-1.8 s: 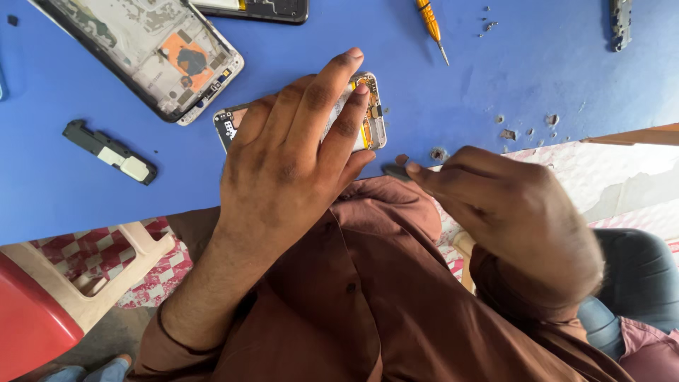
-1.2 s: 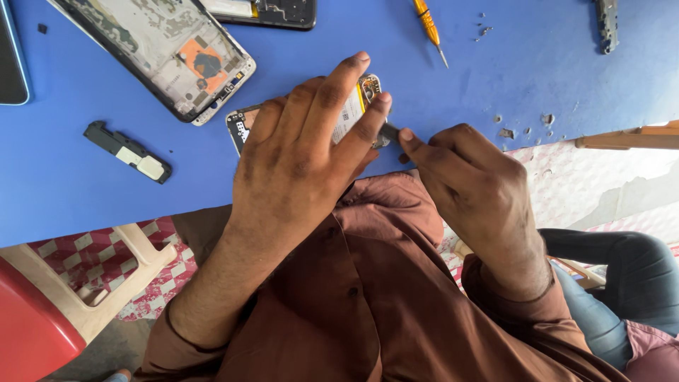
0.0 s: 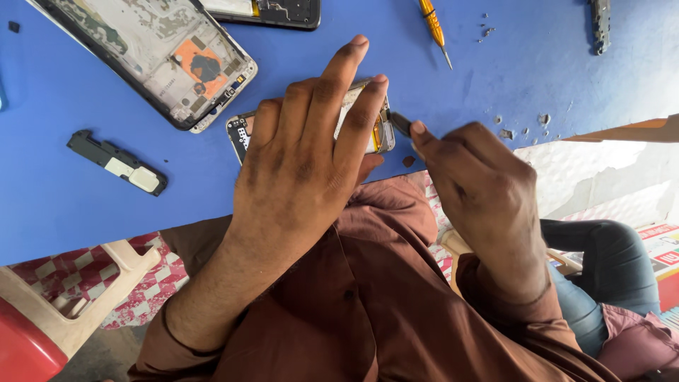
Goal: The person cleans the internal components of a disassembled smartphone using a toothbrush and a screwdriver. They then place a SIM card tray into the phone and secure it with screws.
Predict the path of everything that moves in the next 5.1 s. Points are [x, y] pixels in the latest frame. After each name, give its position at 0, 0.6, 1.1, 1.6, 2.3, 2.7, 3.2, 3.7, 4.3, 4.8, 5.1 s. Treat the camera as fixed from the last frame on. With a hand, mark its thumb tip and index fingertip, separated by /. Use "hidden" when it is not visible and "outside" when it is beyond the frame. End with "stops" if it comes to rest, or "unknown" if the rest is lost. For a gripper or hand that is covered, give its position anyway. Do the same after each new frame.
opened smartphone with exposed battery: [312, 127] [316, 117] [316, 120] [315, 117] [316, 116] [325, 117] [326, 119] [324, 116] [328, 116] [321, 124] [348, 126]
gray toothbrush: [420, 141] [436, 166] [427, 125] [417, 98] [419, 110] [445, 172] [448, 143] [439, 156] [427, 168] [434, 157] [431, 188]
left hand: [392, 148]/[369, 73] [389, 146]/[372, 76] [380, 155]/[369, 76] [379, 151]/[370, 56] [381, 149]/[365, 62] [391, 153]/[374, 69] [393, 151]/[374, 82] [404, 155]/[377, 71] [405, 147]/[382, 60] [398, 164]/[386, 63] [422, 171]/[417, 98]
right hand: [423, 145]/[422, 140] [440, 181]/[437, 163] [425, 131]/[422, 114] [417, 99]/[408, 79] [433, 138]/[406, 93] [495, 195]/[440, 158] [441, 155]/[435, 115] [438, 177]/[432, 120] [423, 183]/[427, 127] [428, 177]/[441, 124] [418, 191]/[429, 148]

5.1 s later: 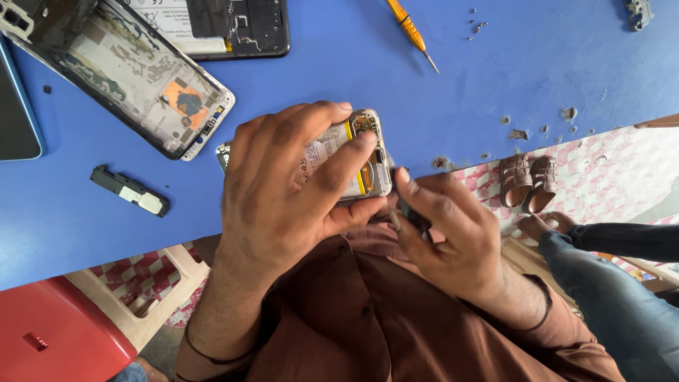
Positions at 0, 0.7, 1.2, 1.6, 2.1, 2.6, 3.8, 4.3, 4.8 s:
opened smartphone with exposed battery: [308, 164] [321, 172] [322, 179] [331, 192] [331, 193] [334, 195] [314, 217] stops
gray toothbrush: [411, 210] [432, 213] [437, 173] [418, 191] [419, 192] [421, 195] [457, 200] [420, 234] [419, 242]
left hand: [390, 199]/[364, 137] [405, 208]/[396, 178] [402, 224]/[394, 181] [407, 244]/[397, 200] [415, 236]/[396, 204] [414, 232]/[400, 207] [360, 295]/[352, 242] [337, 307]/[337, 244] [333, 308]/[333, 239]
right hand: [401, 212]/[402, 173] [424, 215]/[435, 177] [426, 186]/[403, 152] [413, 228]/[395, 195] [419, 226]/[392, 194] [415, 230]/[399, 195] [437, 203]/[454, 173] [394, 235]/[395, 239] [383, 253]/[386, 250]

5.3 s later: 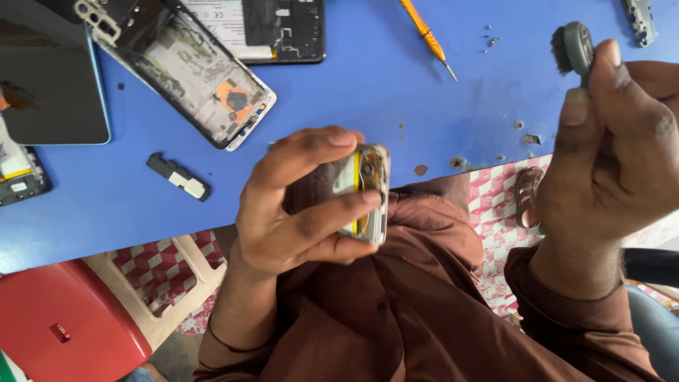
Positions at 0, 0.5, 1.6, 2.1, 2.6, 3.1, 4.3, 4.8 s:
opened smartphone with exposed battery: [334, 191] [331, 135] [341, 136] stops
gray toothbrush: [586, 80] [646, 40] hidden hidden hidden [332, 190] [339, 163] [326, 167]
left hand: [378, 259]/[373, 197] [402, 160]/[398, 121] [304, 274]/[295, 280] [290, 315]/[294, 314] [276, 317]/[280, 326] [271, 253]/[243, 238] [298, 200]/[237, 140] [297, 198]/[228, 144]
right hand: [572, 93]/[588, 67] [621, 71]/[651, 34] [536, 58]/[539, 39] unknown

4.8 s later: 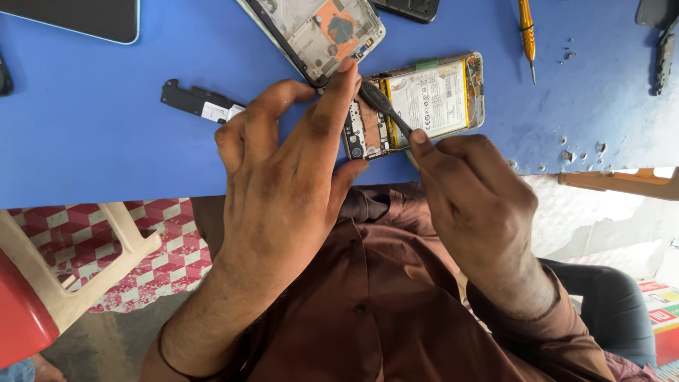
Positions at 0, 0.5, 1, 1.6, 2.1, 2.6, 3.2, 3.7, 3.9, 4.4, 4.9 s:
gray toothbrush: [411, 136] [400, 155] [397, 154] [399, 157] [396, 162] [422, 181] [412, 149] [407, 181] [405, 170] [394, 149] [404, 165]
left hand: [367, 165]/[342, 73] [368, 170]/[327, 64] [368, 170]/[323, 65] [367, 174]/[325, 71] [365, 171]/[326, 68] [369, 175]/[326, 76] [368, 173]/[327, 73] [365, 172]/[324, 73] [364, 173]/[325, 79] [361, 173]/[323, 76] [367, 172]/[319, 75]
right hand: [420, 163]/[420, 148] [412, 180]/[409, 161] [405, 180]/[404, 161] [412, 185]/[410, 167] [412, 187]/[411, 174] [429, 193]/[429, 178] [418, 183]/[420, 171] [417, 202]/[414, 181] [415, 193]/[414, 173] [408, 184]/[403, 160] [420, 192]/[420, 178]

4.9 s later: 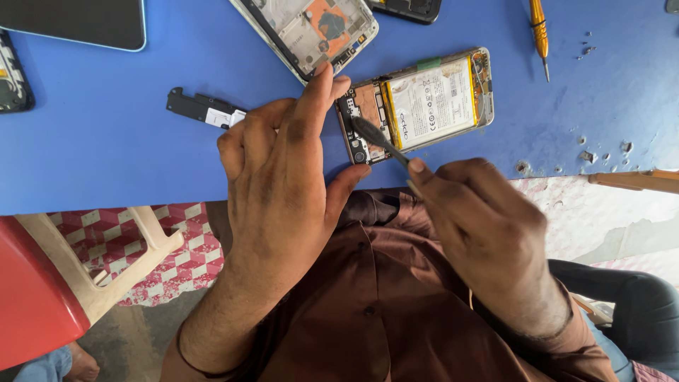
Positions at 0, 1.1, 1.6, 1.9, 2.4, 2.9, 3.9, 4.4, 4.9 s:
opened smartphone with exposed battery: [416, 105] [420, 112] [419, 111] [419, 106] [412, 105] [411, 103] [407, 102] [401, 108] [400, 106]
gray toothbrush: [407, 163] [409, 146] [412, 138] [408, 139] [421, 131] [407, 159] [407, 162] [402, 169] [406, 176]
left hand: [370, 171]/[320, 74] [369, 174]/[325, 68] [369, 178]/[322, 65] [367, 178]/[323, 65] [365, 178]/[319, 68] [366, 171]/[315, 65] [360, 168]/[313, 65] [358, 168]/[311, 69] [356, 162]/[320, 70]
right hand: [423, 191]/[424, 176] [426, 181]/[423, 159] [427, 169]/[421, 147] [420, 176]/[416, 150] [424, 170]/[430, 167] [415, 192]/[420, 183] [418, 178]/[424, 176] [406, 182]/[415, 186] [414, 187]/[422, 189]

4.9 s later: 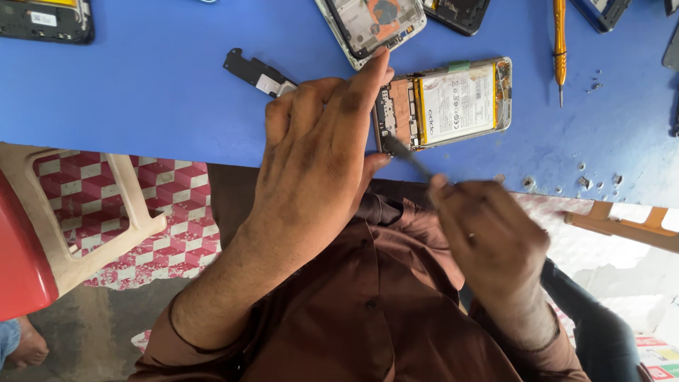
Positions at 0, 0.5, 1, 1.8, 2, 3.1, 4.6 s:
opened smartphone with exposed battery: [441, 106] [439, 99] [433, 104] [429, 107] [431, 107] [427, 109] [437, 106]
gray toothbrush: [430, 177] [442, 188] [458, 189] [461, 196] [462, 195] [440, 190] [500, 172]
left hand: [385, 157]/[377, 60] [386, 160]/[395, 98] [391, 186]/[385, 119] [374, 185]/[378, 126] [374, 185]/[381, 123] [368, 179]/[376, 130] [296, 142]/[295, 125]
right hand: [436, 189]/[444, 191] [439, 200]/[448, 200] [449, 196]/[458, 214] [449, 200]/[460, 191] [455, 201]/[471, 196] [443, 197]/[458, 194] [498, 186]/[511, 174]

